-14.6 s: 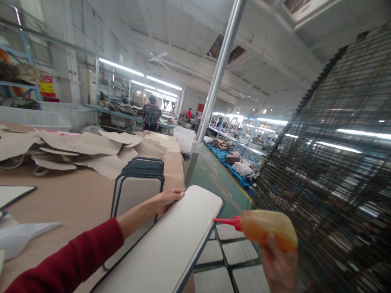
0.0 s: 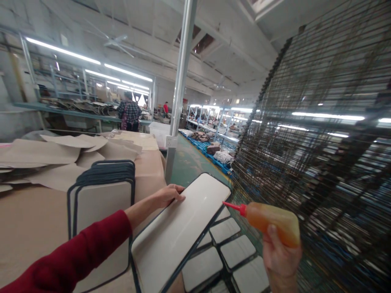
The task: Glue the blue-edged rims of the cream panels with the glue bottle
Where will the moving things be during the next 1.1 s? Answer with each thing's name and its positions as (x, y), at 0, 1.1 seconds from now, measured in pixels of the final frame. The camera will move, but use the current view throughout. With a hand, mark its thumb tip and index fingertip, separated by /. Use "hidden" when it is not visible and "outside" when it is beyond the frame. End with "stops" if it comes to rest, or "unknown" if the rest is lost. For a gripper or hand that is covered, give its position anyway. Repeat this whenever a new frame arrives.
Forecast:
glue bottle with red nozzle: (270, 221) (233, 213)
right hand: (267, 221)/(277, 217) (229, 219)/(245, 217)

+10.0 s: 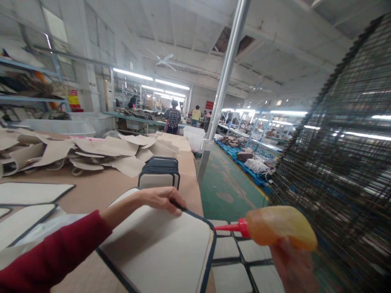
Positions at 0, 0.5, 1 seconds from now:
right hand: (281, 233)/(278, 225) (269, 237)/(266, 234) (271, 238)/(269, 230)

